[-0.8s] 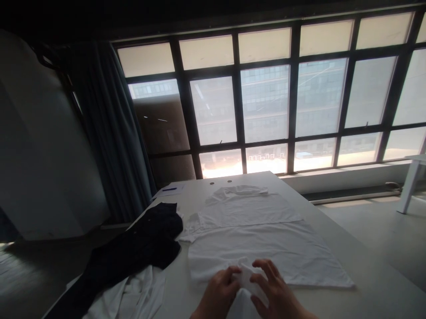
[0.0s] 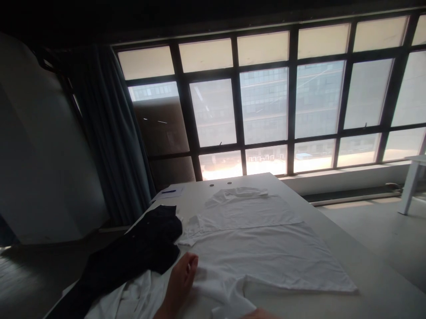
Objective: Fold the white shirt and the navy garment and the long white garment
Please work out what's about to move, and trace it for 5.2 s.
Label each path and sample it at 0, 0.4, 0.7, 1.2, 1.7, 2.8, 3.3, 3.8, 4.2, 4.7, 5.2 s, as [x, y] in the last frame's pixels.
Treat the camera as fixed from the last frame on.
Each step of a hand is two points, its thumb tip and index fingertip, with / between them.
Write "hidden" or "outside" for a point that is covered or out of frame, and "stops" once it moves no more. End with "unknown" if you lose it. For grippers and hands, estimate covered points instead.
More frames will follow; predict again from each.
white long-sleeved shirt: [254, 241] [252, 238] [253, 237] [253, 236] [253, 239] [253, 256] stops
left hand: [198, 260]/[199, 264] [181, 252]/[189, 251] [195, 253]/[194, 251] [198, 255]/[197, 248] [192, 253]/[192, 250] [224, 289]/[224, 289] [235, 317]/[240, 310] [238, 312]/[246, 306] [240, 314]/[247, 313] [238, 318]/[244, 318] unknown

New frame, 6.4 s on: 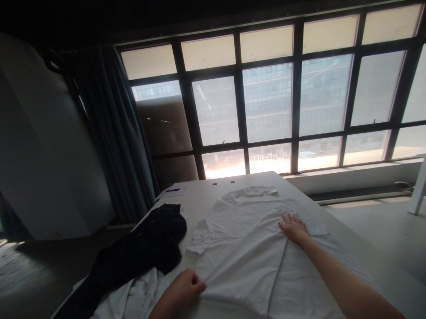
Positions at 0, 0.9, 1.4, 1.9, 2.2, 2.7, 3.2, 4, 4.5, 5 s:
white long-sleeved shirt: [264, 255] [265, 254] [264, 255] [263, 260] [263, 260] [262, 260] [262, 269] [264, 273] [266, 277] [273, 273]
left hand: [202, 284]/[197, 286] [256, 316]/[257, 309] outside/[253, 317] [257, 316]/[261, 299] [249, 318]/[253, 292] [207, 312]/[210, 282] unknown
right hand: [280, 223]/[283, 215] [281, 223]/[285, 215] [285, 226]/[287, 221] [269, 231]/[273, 221] unknown

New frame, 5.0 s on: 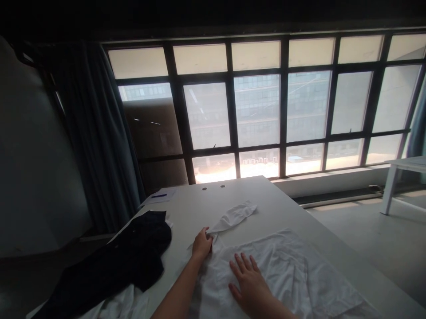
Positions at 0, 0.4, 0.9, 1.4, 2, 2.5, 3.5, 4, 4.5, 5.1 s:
white long-sleeved shirt: [260, 282] [260, 283] [255, 285] [253, 285] [252, 281] [252, 277] [255, 276] [259, 276] [256, 275] [254, 274]
left hand: [211, 237]/[210, 228] [214, 231]/[211, 234] [212, 318]/[211, 292] [212, 316]/[211, 287] [207, 257]/[203, 233] [194, 252]/[186, 234] [186, 250]/[185, 234] [193, 250]/[191, 240] [182, 260]/[186, 253] [177, 251]/[185, 246]
right hand: [229, 285]/[229, 262] [240, 267]/[237, 252] [248, 245]/[239, 235] [236, 229]/[234, 232] [256, 238]/[259, 242] [282, 295]/[279, 272] [299, 248]/[299, 249] [307, 255]/[306, 253] unknown

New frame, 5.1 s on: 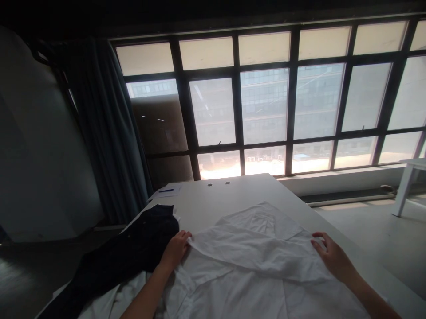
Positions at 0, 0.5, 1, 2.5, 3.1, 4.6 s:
white long-sleeved shirt: [260, 269] [259, 264] [257, 263] [263, 263] [269, 261] [269, 264]
left hand: [185, 243]/[192, 239] [181, 237]/[184, 239] [176, 240]/[181, 240] [176, 266]/[179, 270] [215, 231]/[212, 236] [212, 248]/[214, 243]
right hand: [313, 241]/[313, 237] [313, 254]/[312, 246] [311, 264]/[308, 259] [321, 264]/[325, 270] [321, 262]/[319, 261] [294, 280]/[294, 266]

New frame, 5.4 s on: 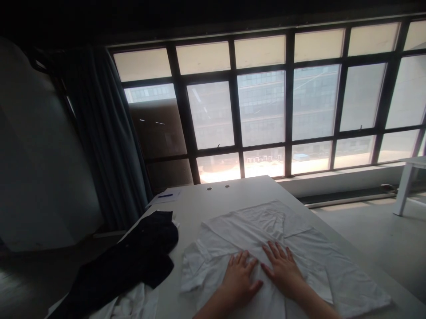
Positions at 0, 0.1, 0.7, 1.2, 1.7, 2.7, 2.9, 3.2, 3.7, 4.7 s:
white long-sleeved shirt: [270, 264] [270, 264] [270, 270] [270, 270] [270, 270] [256, 268] [253, 263] [252, 254] [248, 252] [247, 252]
left hand: [260, 282]/[255, 258] [263, 294]/[258, 264] [222, 301]/[222, 273] [223, 315]/[222, 279] outside/[233, 311] [182, 300]/[187, 303] [181, 289]/[185, 290] [187, 268]/[187, 272] [186, 267]/[182, 279] [182, 267]/[183, 275]
right hand: [261, 265]/[263, 247] [261, 261]/[263, 244] [260, 285]/[263, 259] [247, 302]/[246, 272] outside/[239, 309] unknown

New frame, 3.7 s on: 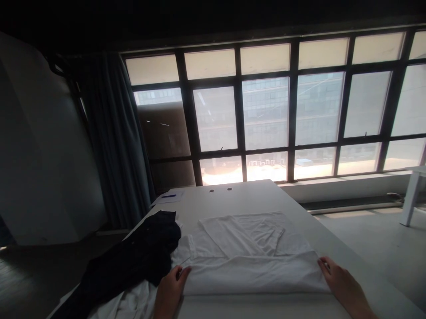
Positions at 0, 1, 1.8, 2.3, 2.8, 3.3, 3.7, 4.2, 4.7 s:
right hand: [319, 262]/[318, 264] [320, 261]/[319, 265] [320, 263]/[320, 268] [320, 262]/[320, 267] [323, 264]/[320, 262] [324, 267]/[320, 264] [270, 278]/[263, 271] [252, 284]/[248, 261] [285, 268]/[280, 250]

